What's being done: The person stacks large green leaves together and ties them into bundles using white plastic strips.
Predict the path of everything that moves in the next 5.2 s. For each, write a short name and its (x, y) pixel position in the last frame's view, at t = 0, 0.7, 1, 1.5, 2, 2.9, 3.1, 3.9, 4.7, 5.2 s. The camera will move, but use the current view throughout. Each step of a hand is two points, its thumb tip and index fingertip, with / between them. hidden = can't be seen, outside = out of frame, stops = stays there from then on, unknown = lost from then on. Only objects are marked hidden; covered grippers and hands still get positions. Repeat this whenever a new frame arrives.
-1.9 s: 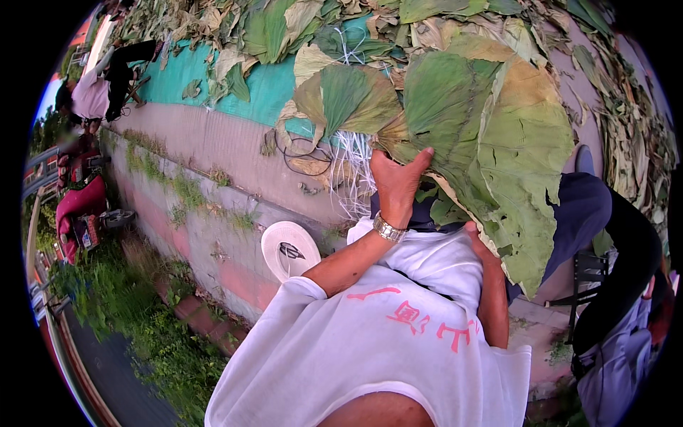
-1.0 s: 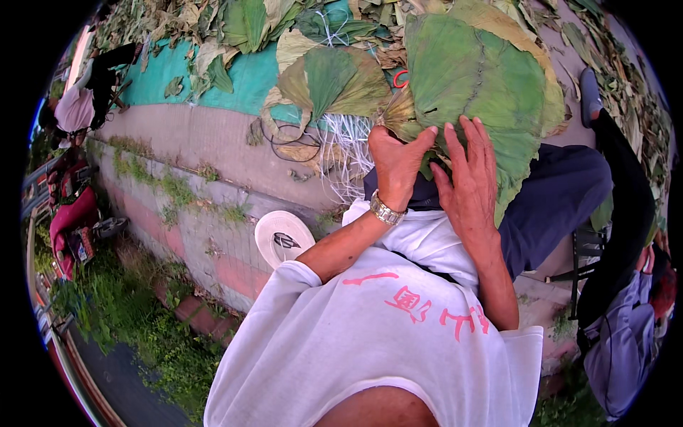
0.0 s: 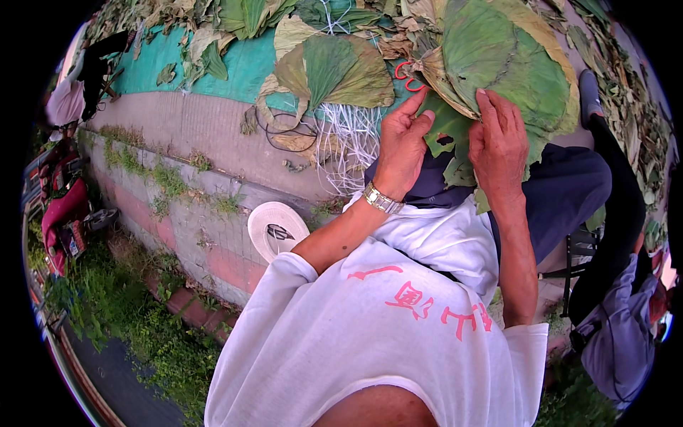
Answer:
stack of large green leaves: (504, 69) (480, 82) (486, 86) (490, 88) (489, 90) (486, 104) (503, 104) (533, 125) (537, 118) (531, 101)
left hand: (435, 114)/(435, 88) (404, 59)/(421, 60) (372, 92)/(408, 86) (408, 107)/(399, 82) (419, 115)/(406, 91) (422, 111)/(403, 90) (428, 110)/(412, 84) (474, 99)/(459, 69) (495, 101)/(478, 70) (507, 118)/(488, 88)
right hand: (485, 126)/(483, 92) (469, 151)/(462, 119) (454, 157)/(461, 119) (435, 159)/(456, 119) unknown

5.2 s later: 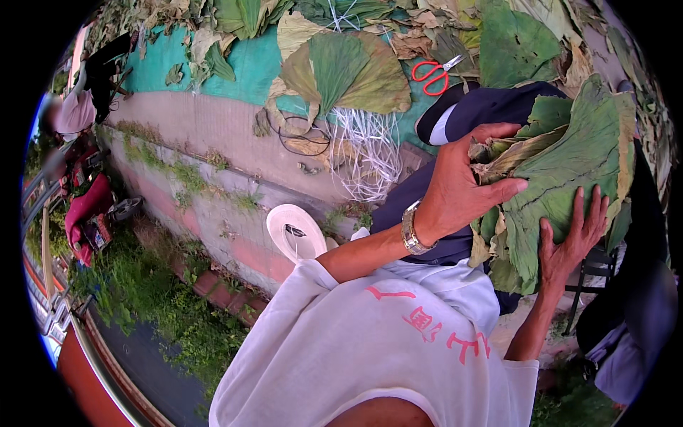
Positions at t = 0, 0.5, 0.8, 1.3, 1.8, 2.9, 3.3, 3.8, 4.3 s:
white plastic strip: hidden hidden hidden hidden hidden (535, 296) (599, 224) (630, 92) (613, 94)
left hand: (526, 188)/(512, 137) (399, 130)/(398, 125) (403, 135)/(398, 125) (394, 134)/(393, 130) (393, 129)/(392, 129) (513, 299)/(524, 291) (373, 155)/(382, 153) (417, 8)/(436, 34) (533, 24)/(528, 37)
right hand: (544, 217)/(581, 187) (544, 219)/(583, 188) (543, 220)/(584, 190) (543, 218)/(581, 187) (545, 217)/(582, 186) (534, 307)/(556, 282) unknown

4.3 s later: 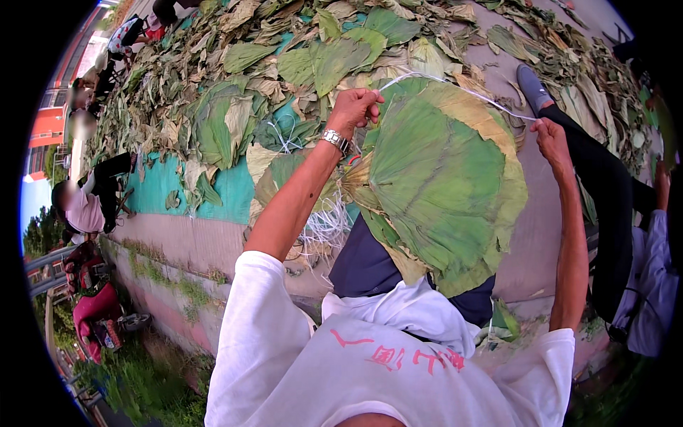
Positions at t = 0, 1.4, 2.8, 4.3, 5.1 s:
white plastic strip: (464, 90) (528, 223) (430, 207) (426, 186) (394, 200)
left hand: (377, 93)/(380, 104) (339, 190)/(338, 199) (401, 204)/(408, 197) (421, 206)/(425, 198) (431, 231)/(440, 224)
right hand: (536, 120)/(532, 131) (547, 234)/(540, 245) (432, 208)/(437, 206) (437, 199)/(442, 196) (432, 220)/(424, 213)

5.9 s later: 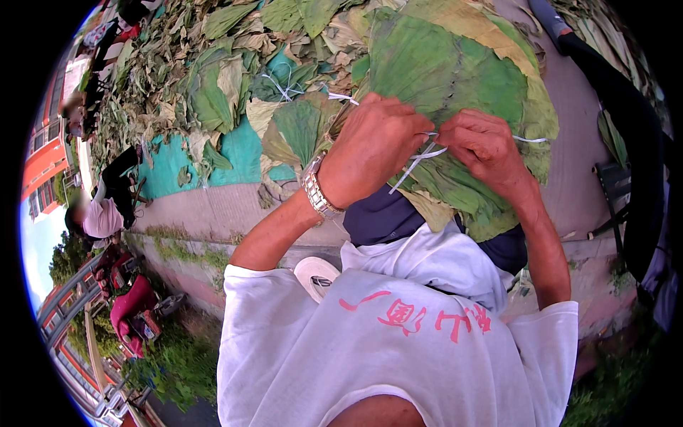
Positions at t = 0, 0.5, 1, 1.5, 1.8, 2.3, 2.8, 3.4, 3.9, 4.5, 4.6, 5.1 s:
white plastic strip: (429, 147) (433, 143) (440, 129) (430, 123) (423, 121) (426, 125) (425, 113) (419, 117) (402, 112) (372, 103) (372, 103) (383, 114)
left hand: (417, 136)/(427, 125) (429, 130)/(441, 126) (414, 127)/(422, 118) (379, 108)/(389, 100) (368, 91)/(371, 86) (360, 78)/(359, 76) (349, 77)/(347, 77) (344, 81)/(342, 81) (350, 83)/(346, 82) (352, 87)/(348, 82) (354, 88)/(351, 83) (361, 95)/(357, 91)
right hand: (451, 147)/(449, 139) (452, 139)/(455, 133) (460, 146)/(463, 142) (473, 162)/(475, 156) (469, 174)/(472, 171) (470, 182)/(473, 178) (464, 144)/(467, 137) (465, 140)/(467, 131) (437, 129)/(440, 129) (400, 105)/(407, 111) (401, 108)/(407, 112) (407, 123)/(408, 120)

